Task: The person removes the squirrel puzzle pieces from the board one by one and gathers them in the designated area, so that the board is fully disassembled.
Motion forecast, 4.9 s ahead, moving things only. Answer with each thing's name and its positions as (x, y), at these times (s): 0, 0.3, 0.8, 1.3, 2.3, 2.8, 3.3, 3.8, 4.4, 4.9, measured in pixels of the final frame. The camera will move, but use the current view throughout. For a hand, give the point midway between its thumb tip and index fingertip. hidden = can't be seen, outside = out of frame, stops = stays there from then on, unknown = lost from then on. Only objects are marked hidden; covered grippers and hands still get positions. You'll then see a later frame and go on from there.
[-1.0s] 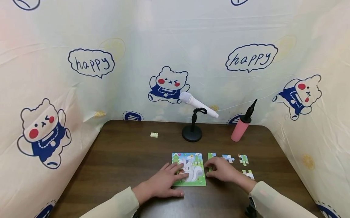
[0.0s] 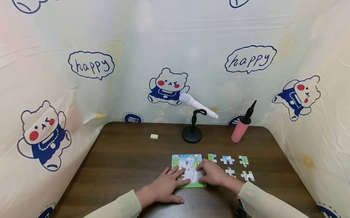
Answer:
green and white corner puzzle piece: (200, 180) (199, 180) (200, 178) (224, 178) (253, 189) stops
right hand: (192, 177) (192, 176) (195, 172) (219, 172) (247, 185) (247, 187) (232, 176) (191, 170) (182, 178) (181, 180)

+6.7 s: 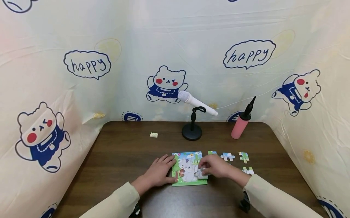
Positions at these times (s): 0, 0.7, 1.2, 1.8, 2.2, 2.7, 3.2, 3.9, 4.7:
mostly white edge puzzle piece: (201, 174) (232, 185) (234, 188) stops
green and brown corner puzzle piece: (180, 178) (180, 178) (180, 178) (180, 178) (180, 178) (180, 178) (180, 178) (179, 175) (210, 180)
right hand: (195, 172) (226, 183) (229, 185) (227, 184) (204, 171) (179, 169) (173, 175) (174, 172) (204, 174)

